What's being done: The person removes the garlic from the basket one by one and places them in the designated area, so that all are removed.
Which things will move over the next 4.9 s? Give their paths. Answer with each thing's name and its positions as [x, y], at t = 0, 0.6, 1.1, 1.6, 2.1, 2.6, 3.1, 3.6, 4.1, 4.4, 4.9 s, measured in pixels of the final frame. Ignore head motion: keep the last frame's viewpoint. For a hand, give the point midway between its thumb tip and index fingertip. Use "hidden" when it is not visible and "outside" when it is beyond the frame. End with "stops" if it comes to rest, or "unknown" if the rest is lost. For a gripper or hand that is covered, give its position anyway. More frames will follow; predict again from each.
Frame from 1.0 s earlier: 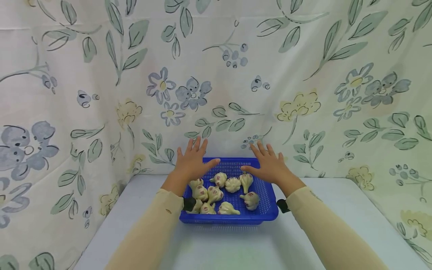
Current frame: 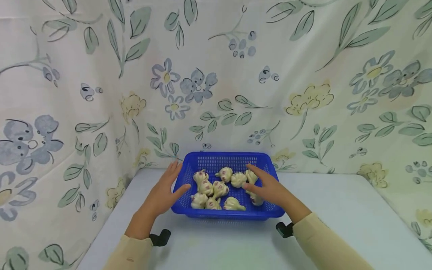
white garlic bulb with purple marks: [233, 204] [233, 204] [233, 204] [230, 203] [231, 203] [232, 203] [232, 202] [231, 200] [232, 193] [236, 186] [244, 180]
left hand: [184, 175] [180, 194] stops
right hand: [245, 175] [239, 186] [228, 198] [228, 203] [229, 206] [227, 205] [227, 203] [226, 201] [226, 191] [232, 184] [241, 178]

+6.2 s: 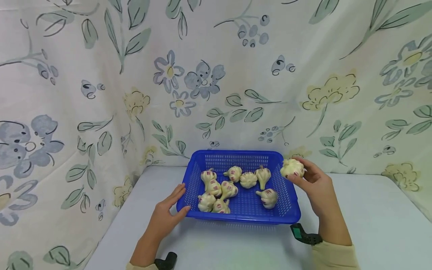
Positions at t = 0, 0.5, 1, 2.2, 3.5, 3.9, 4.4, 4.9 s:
white garlic bulb with purple marks: [292, 169] [310, 168] [310, 178] [306, 186] stops
right hand: [293, 166] [313, 165] [313, 173] [307, 183] stops

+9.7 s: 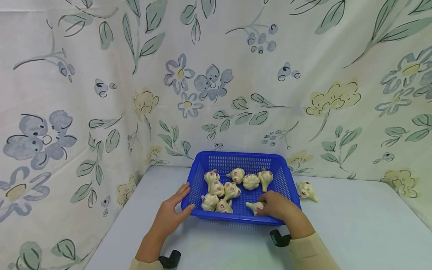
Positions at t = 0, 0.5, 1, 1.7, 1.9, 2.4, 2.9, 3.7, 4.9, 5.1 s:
white garlic bulb with purple marks: [258, 208] [257, 207] [257, 204] [257, 199] [257, 197] [258, 196] [258, 192] [263, 182] [324, 177] [327, 180]
right hand: [257, 214] [256, 213] [255, 206] [255, 199] [255, 197] [255, 195] [256, 191] [262, 181] [327, 173] [330, 176]

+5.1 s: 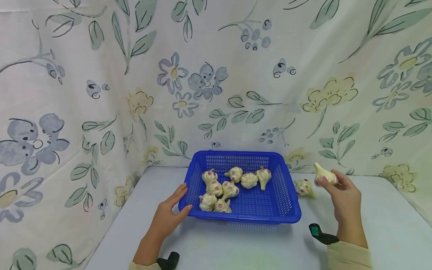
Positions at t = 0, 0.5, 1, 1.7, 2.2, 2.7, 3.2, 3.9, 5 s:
white garlic bulb with purple marks: [325, 177] [328, 187] [327, 191] [326, 190] stops
right hand: [328, 173] [331, 183] [331, 187] [331, 187] [330, 186] [330, 187] [331, 186] [330, 187] [327, 153]

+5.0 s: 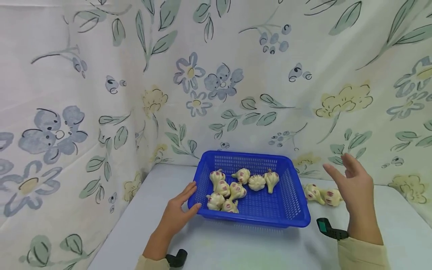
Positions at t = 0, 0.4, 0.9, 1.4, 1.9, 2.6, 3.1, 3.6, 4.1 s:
right hand: [338, 159] [287, 138] [253, 151] [240, 162] [241, 170] [239, 178] stops

